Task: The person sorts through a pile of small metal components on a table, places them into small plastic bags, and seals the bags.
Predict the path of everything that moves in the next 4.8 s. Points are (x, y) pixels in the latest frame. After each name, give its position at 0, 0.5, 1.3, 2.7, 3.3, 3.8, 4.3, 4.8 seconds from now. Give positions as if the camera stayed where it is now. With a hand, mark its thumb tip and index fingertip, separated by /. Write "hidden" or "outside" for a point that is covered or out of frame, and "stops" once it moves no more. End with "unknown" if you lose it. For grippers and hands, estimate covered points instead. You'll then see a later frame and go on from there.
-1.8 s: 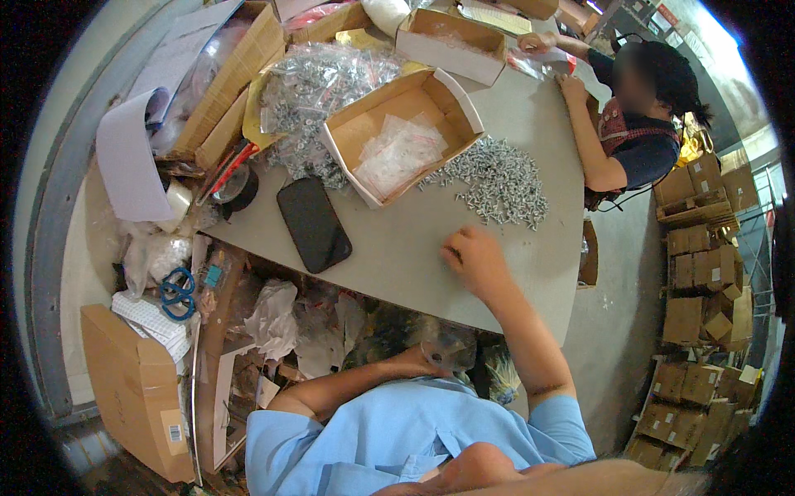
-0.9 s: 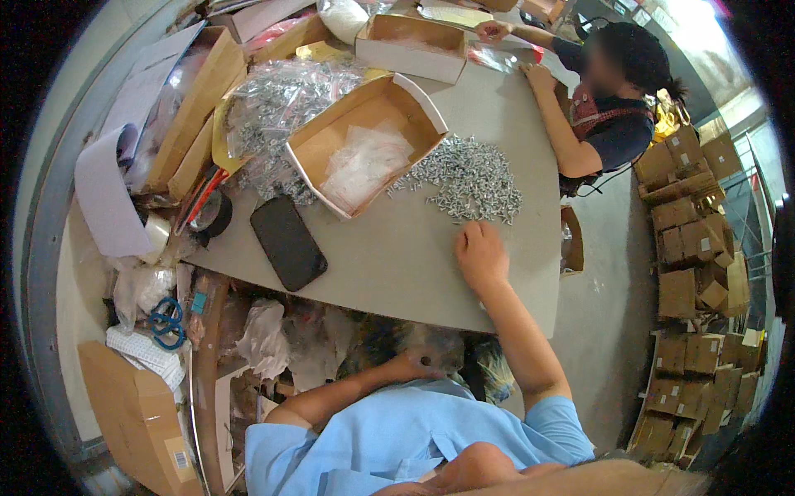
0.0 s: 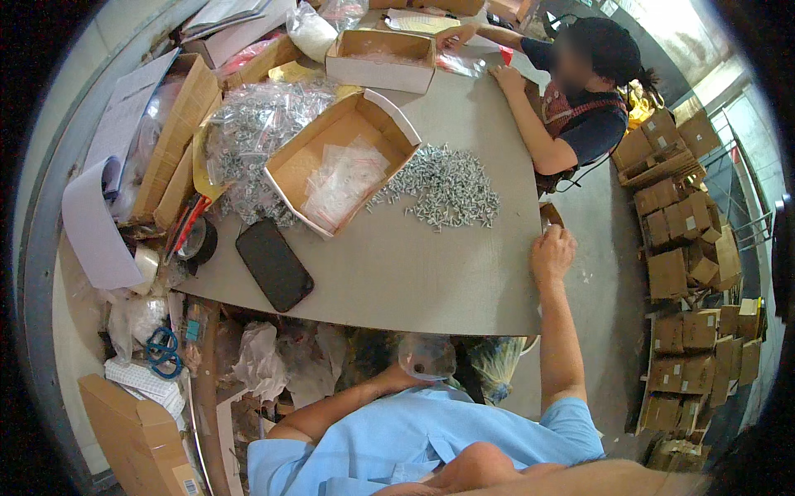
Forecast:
handful of small silver screws: hidden (446, 174) (452, 170) (428, 271) stops
right hand: (544, 236)/(548, 234) (431, 180)/(439, 155) (443, 172)/(447, 162) (452, 316)/(438, 288) (450, 316)/(452, 294) (456, 309)/(457, 299) (440, 304)/(443, 292) (434, 339)/(431, 330)

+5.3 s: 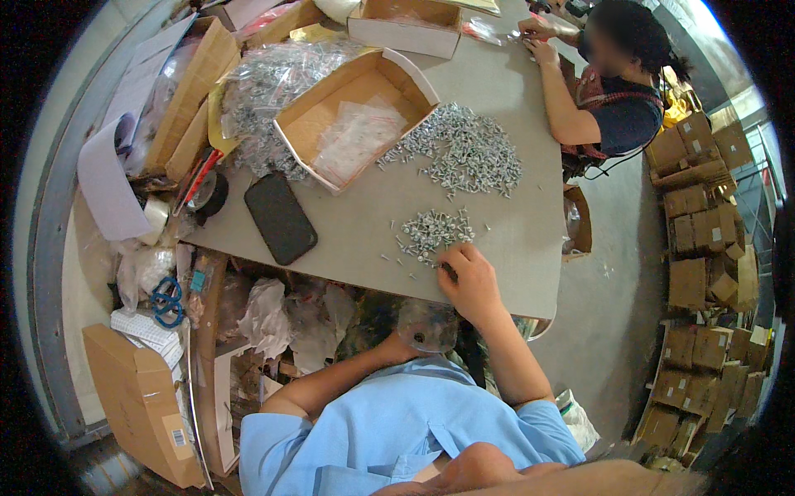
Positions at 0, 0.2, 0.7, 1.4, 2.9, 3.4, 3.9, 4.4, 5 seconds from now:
small clear zip bag: hidden hidden hidden hidden hidden (354, 135) (371, 171) (371, 289) (364, 325)
left hand: (436, 358)/(431, 328) (437, 357)/(432, 328) (433, 354)/(433, 329) (409, 354)/(407, 338) (298, 108)/(293, 106) (345, 140)/(341, 139) (359, 163)/(350, 166) (355, 277)/(362, 266) (366, 305)/(367, 305)
right hand: (444, 271)/(443, 259) (440, 275)/(441, 260) (434, 276)/(440, 265) (435, 310)/(435, 302) (459, 292)/(464, 290) (460, 290)/(466, 288) (452, 286)/(449, 265) (446, 292)/(439, 266) (456, 294)/(460, 258)

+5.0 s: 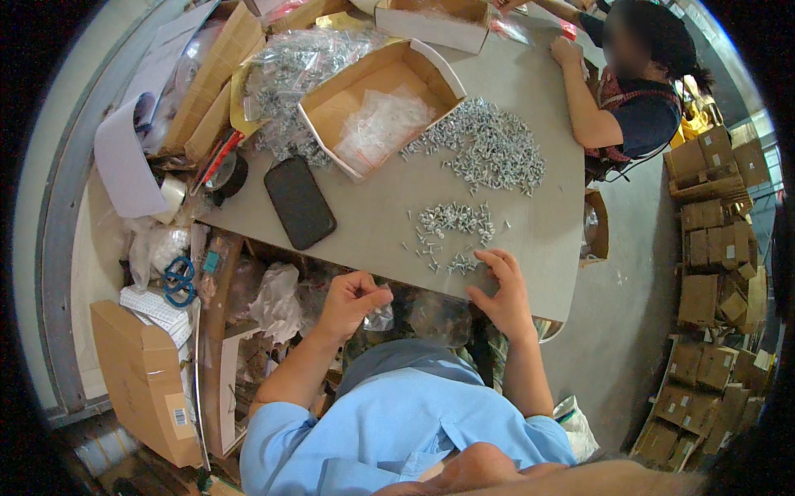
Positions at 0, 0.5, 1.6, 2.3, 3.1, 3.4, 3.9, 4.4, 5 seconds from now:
left hand: (383, 295)/(383, 295) (401, 333)/(397, 330) (446, 352)/(446, 329) (445, 351)/(443, 326) (446, 348)/(448, 328) (447, 349)/(451, 328) (448, 350)/(451, 327) (445, 352)/(449, 330) (441, 342)/(442, 320)
right hand: (473, 290)/(479, 254) (475, 277)/(476, 258) (463, 305)/(463, 291) (471, 289)/(470, 276) (447, 317)/(448, 306) (438, 267)/(447, 252) (441, 268)/(440, 249) (452, 283)/(453, 270) (450, 304)/(452, 297)

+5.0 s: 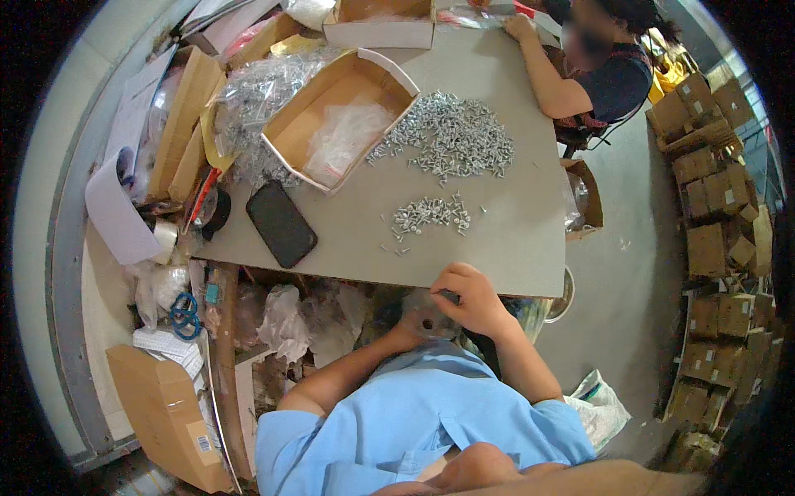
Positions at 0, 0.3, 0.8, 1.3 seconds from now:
small clear zip bag: hidden (389, 322) (422, 311) (398, 250)
left hand: (443, 337)/(441, 315) (401, 342)/(401, 319) (415, 304)/(416, 295) (377, 237)/(373, 238)
right hand: (438, 298)/(438, 291) (417, 328)/(411, 319) (434, 309)/(436, 299) (455, 288)/(459, 283)

